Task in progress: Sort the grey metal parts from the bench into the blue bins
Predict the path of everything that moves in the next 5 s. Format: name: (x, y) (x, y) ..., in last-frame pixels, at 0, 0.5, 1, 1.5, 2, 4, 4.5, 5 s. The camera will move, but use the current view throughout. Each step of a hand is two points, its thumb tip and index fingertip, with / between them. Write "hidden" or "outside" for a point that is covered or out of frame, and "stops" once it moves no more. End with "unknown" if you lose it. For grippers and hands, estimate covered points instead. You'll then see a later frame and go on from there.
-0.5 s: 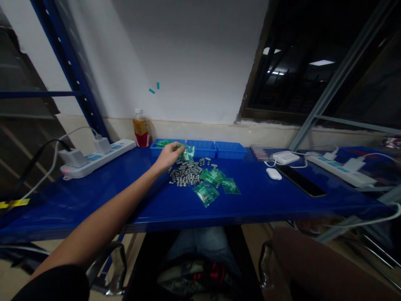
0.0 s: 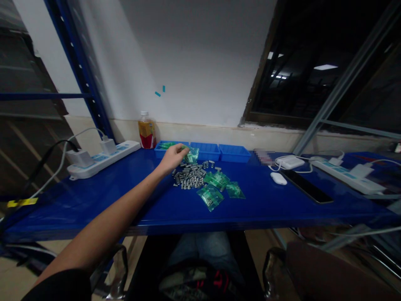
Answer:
small green plastic bag: (192, 155) (197, 150) (198, 149) (170, 143) (180, 141) hidden hidden hidden
left hand: (191, 150)/(190, 154) (192, 149)/(194, 149) (193, 148)/(194, 154) (168, 140)/(162, 139) (179, 140)/(178, 136) unknown

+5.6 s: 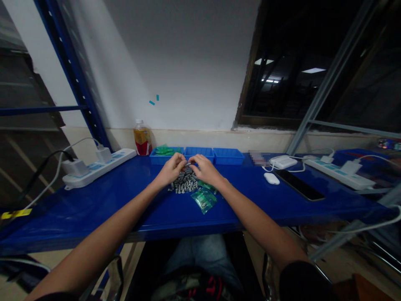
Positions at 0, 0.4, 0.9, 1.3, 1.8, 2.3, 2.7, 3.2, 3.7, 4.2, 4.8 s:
small grey metal part: hidden hidden hidden hidden hidden (189, 164) (191, 159) (191, 159) (214, 150) hidden hidden
small grey metal part: hidden hidden hidden hidden hidden hidden hidden hidden hidden (188, 169) (190, 160)
left hand: (187, 162)/(185, 161) (187, 163)/(188, 164) (182, 170)/(184, 167) (182, 171)/(182, 171) (183, 170)/(185, 171) (185, 166)/(189, 165) (190, 163)/(190, 159) (188, 159)/(189, 161) (189, 174)/(192, 175) (187, 170)/(189, 171) (190, 159)/(189, 164)
right hand: (191, 166)/(188, 164) (189, 165)/(188, 162) (209, 153)/(211, 154) (208, 159)/(208, 159) (189, 176)/(188, 176) (191, 165)/(191, 166) (193, 158)/(194, 160) (192, 162)/(190, 156) (214, 152)/(214, 154) (228, 153)/(228, 154) (190, 164)/(190, 163)

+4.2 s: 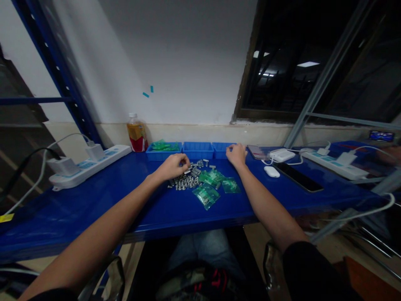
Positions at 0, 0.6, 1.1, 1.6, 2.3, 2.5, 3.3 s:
small grey metal part: (187, 165) (190, 156) hidden hidden hidden hidden hidden
small grey metal part: hidden hidden hidden hidden (186, 163) (186, 162) (191, 155)
left hand: (187, 166)/(188, 167) (190, 154)/(189, 160) (177, 174)/(179, 176) (176, 168)/(179, 170) (186, 164)/(187, 166) (185, 164)/(186, 165) (192, 160)/(192, 157)
right hand: (228, 148)/(228, 149) (189, 160)/(190, 158) (226, 147)/(226, 146) (223, 148)/(223, 148) (224, 149)/(223, 150) (223, 148)/(222, 149) (193, 154)/(193, 160)

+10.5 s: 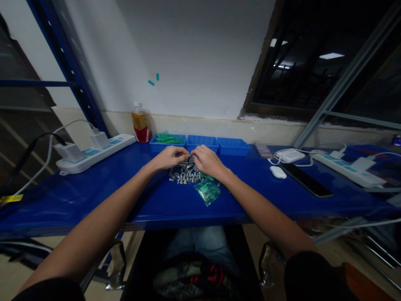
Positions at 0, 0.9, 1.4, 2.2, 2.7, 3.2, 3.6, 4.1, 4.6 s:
small grey metal part: hidden hidden (188, 158) (214, 143) hidden hidden hidden hidden hidden
left hand: (189, 158)/(189, 160) (175, 164)/(180, 160) (187, 161)/(188, 156) (178, 167)/(180, 168) (176, 168)/(180, 171) (185, 161)/(185, 164) (191, 159)/(192, 156) (190, 153)/(189, 160) (183, 173)/(180, 172)
right hand: (193, 158)/(191, 158) (227, 144)/(228, 146) (191, 162)/(190, 161) (215, 144)/(215, 147) (232, 144)/(234, 146) (190, 161)/(186, 161) (194, 155)/(191, 155) (193, 157)/(190, 156) (224, 143)/(224, 145)

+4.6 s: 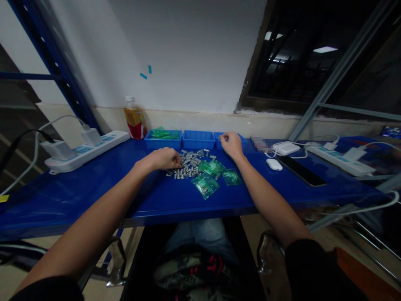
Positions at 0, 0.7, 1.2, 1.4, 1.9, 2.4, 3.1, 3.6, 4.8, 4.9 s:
small grey metal part: hidden hidden hidden hidden hidden (188, 155) (201, 146) hidden hidden hidden
left hand: (179, 167)/(177, 167) (180, 169)/(183, 167) (192, 146)/(188, 152) (196, 140)/(192, 148) (184, 163)/(189, 164) (189, 157)/(183, 159) (190, 154)/(188, 159) (183, 161)/(184, 161) (182, 164)/(183, 163) (182, 164)/(183, 163)
right hand: (221, 137)/(221, 139) (209, 140)/(209, 141) (192, 153)/(191, 147) (196, 145)/(195, 143) (223, 135)/(223, 137) (222, 137)/(222, 139) (204, 145)/(204, 148) (225, 139)/(226, 142) stops

